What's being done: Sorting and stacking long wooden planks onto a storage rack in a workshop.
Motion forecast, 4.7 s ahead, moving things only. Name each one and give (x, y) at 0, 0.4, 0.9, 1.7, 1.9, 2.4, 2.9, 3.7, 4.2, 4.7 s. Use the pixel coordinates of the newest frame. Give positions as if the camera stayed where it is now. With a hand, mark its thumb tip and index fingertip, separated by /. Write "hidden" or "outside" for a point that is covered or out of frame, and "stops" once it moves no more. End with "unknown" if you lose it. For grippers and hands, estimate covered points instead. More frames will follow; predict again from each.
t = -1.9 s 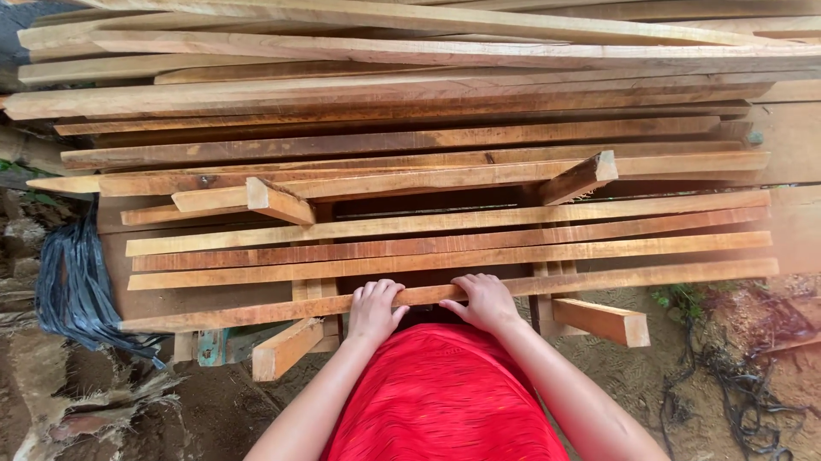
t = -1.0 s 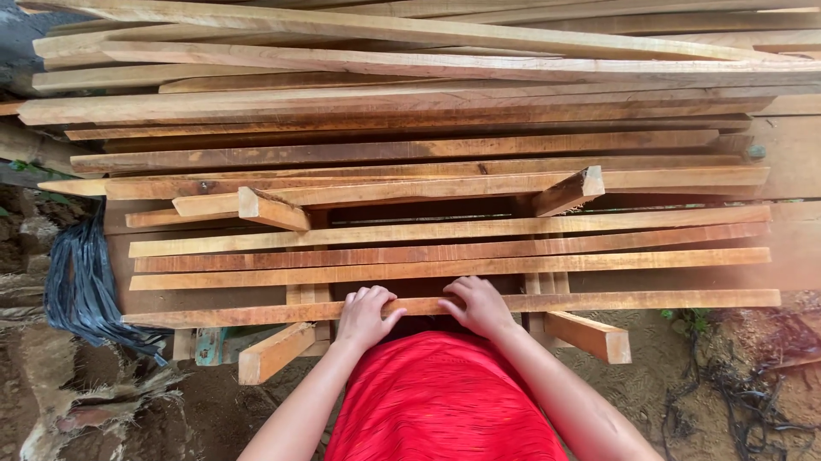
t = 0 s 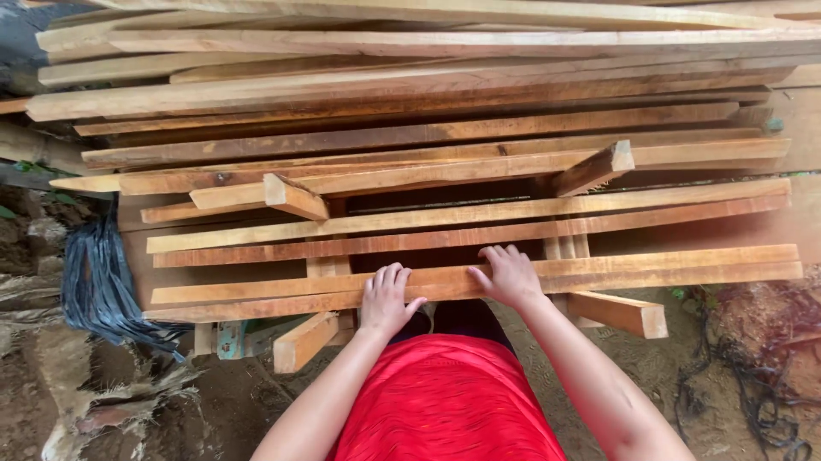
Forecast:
reddish-brown plank: (470, 237) (470, 237) (470, 237) (480, 241) (470, 239) (475, 260) stops
right hand: (472, 268)/(486, 258) (456, 286)/(481, 267) (455, 282)/(469, 266) (460, 258)/(467, 235) (456, 253)/(465, 229) (449, 263)/(463, 251) (447, 260)/(456, 243) (442, 266)/(460, 254) (446, 261)/(457, 248) (440, 273)/(459, 250)

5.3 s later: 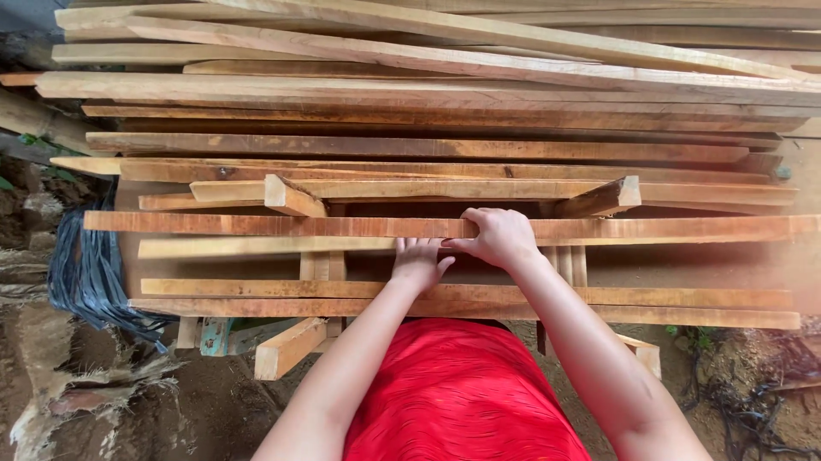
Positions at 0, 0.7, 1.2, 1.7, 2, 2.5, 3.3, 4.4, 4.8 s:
reddish-brown plank: (462, 228) (467, 237) (465, 236) (465, 236) (465, 236) (465, 236) (466, 261) (474, 254) (474, 257)
short pale yellow plank: (462, 243) (467, 280) (467, 269) (468, 279) (461, 282) (466, 276) stops
left hand: (452, 264)/(440, 238) (430, 326)/(431, 290) (421, 323)/(426, 297) (420, 324)/(424, 299) (423, 323)/(396, 259) (426, 321)/(393, 267) stops
right hand: (444, 246)/(465, 216) (447, 251)/(456, 227) (443, 276)/(461, 267) (446, 285)/(451, 267) (438, 291)/(448, 270) (440, 285)/(450, 263) (435, 266)/(448, 247) (437, 263)/(454, 242) (435, 253)/(452, 249)

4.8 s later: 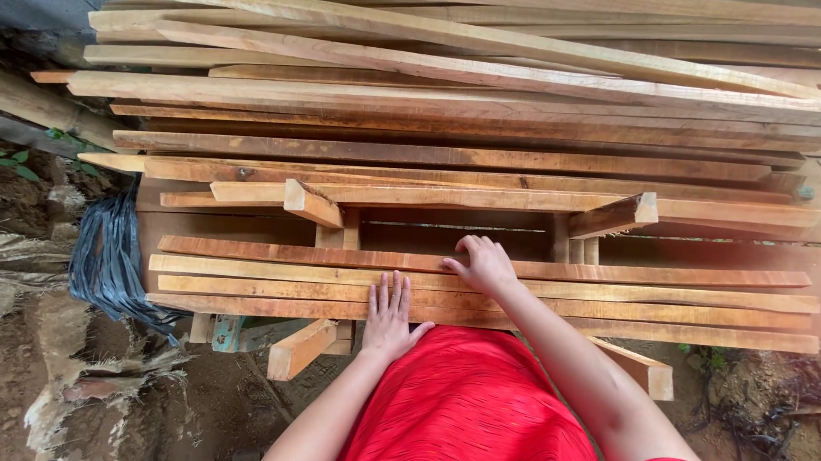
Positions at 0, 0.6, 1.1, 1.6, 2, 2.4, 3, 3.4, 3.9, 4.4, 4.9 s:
long pale yellow pointed plank: (475, 37) (475, 37) (475, 37) (475, 37) (475, 37) (475, 37) (475, 37) (475, 37) (475, 37) (471, 36) (460, 60)
long pale pink curved plank: (488, 74) (488, 74) (488, 74) (488, 74) (488, 74) (488, 74) (488, 74) (488, 74) (488, 74) (502, 84) (492, 101)
left hand: (432, 325)/(403, 276) (433, 329)/(405, 278) (432, 329)/(405, 280) (426, 330)/(405, 274) (420, 330)/(418, 254) (418, 328)/(418, 253) (416, 328)/(416, 254) (430, 326)/(415, 250) (455, 167)/(446, 151) (388, 87)/(394, 13) (385, 97)/(382, 57)
right hand: (446, 262)/(463, 258) (430, 275)/(455, 268) (428, 282)/(460, 277) (454, 323)/(483, 259) (446, 289)/(482, 261) (446, 293)/(483, 267) (445, 291)/(477, 259) (446, 281)/(479, 268) (468, 142)/(482, 131) (494, 94)/(530, 33) (509, 112)/(527, 71)

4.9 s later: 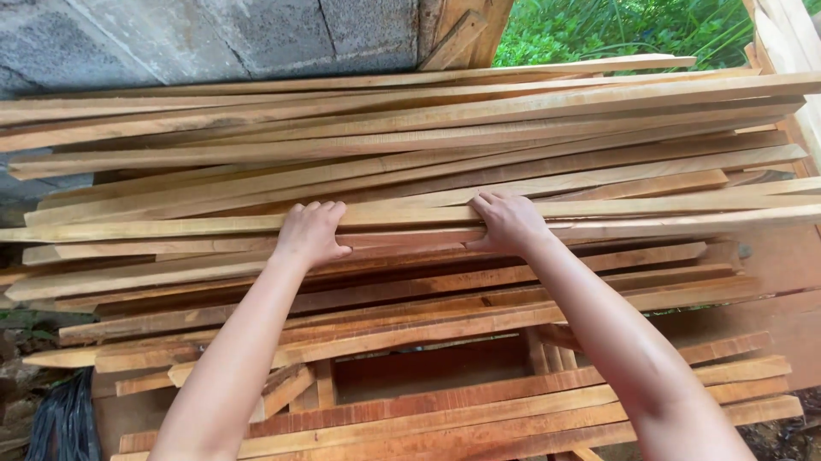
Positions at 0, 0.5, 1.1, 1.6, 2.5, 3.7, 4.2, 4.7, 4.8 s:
long pale yellow pointed plank: (410, 216) (422, 264) (452, 450) outside outside outside outside outside outside
long pale pink curved plank: (449, 238) (480, 299) stops
left hand: (347, 251)/(338, 215) (371, 284)/(335, 259) outside/(375, 439) outside outside/(408, 452) outside/(414, 459) outside/(415, 459) outside outside
right hand: (467, 247)/(476, 208) (469, 276)/(482, 249) (526, 451)/(539, 419) outside outside/(517, 446) outside/(501, 451) outside/(503, 450) outside/(506, 459) outside/(506, 458)

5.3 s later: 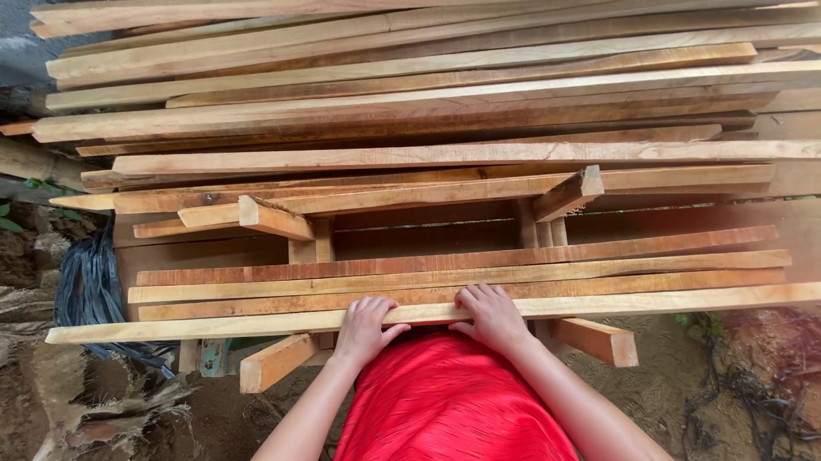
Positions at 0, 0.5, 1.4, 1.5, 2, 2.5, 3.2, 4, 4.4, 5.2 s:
long cream plank: (434, 97) (434, 97) (434, 97) (434, 97) (434, 97) (434, 97) (432, 106) (439, 188) (439, 277) (445, 303)
left hand: (407, 327)/(393, 306) (401, 329)/(397, 305) (418, 330)/(409, 303) (412, 330)/(407, 307) (429, 333)/(426, 305) (435, 323)/(425, 310) (387, 127)/(369, 91) (369, 207)/(364, 178) (373, 295)/(368, 269) (392, 319)/(381, 298)
right hand: (452, 326)/(462, 304) (462, 327)/(465, 300) (458, 324)/(474, 306) (461, 324)/(471, 301) (443, 292)/(463, 257) (431, 271)/(465, 265) (466, 125)/(497, 81) (522, 196)/(525, 171) (502, 290)/(502, 261) (485, 308)/(489, 290)

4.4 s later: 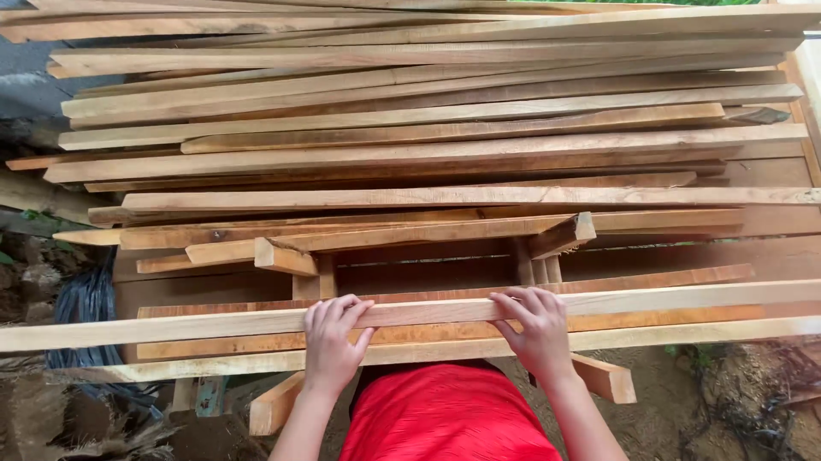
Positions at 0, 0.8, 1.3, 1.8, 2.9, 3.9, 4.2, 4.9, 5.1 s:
long cream plank: (436, 311) (442, 333) (444, 333) (443, 336) (447, 331) (440, 332) stops
left hand: (372, 330)/(366, 304) (389, 351)/(379, 330) (394, 355)/(379, 327) (395, 357)/(382, 331) (406, 358)/(387, 316) (404, 355)/(394, 331) (401, 361)/(396, 328) (439, 359)/(424, 317) (439, 356)/(425, 315)
right hand: (497, 321)/(496, 293) (481, 338)/(483, 319) (476, 337)/(485, 314) (461, 341)/(484, 321) (464, 334)/(471, 316) (452, 339)/(460, 327) (451, 341)/(453, 323) (432, 318)/(448, 278) (429, 297)/(448, 274)

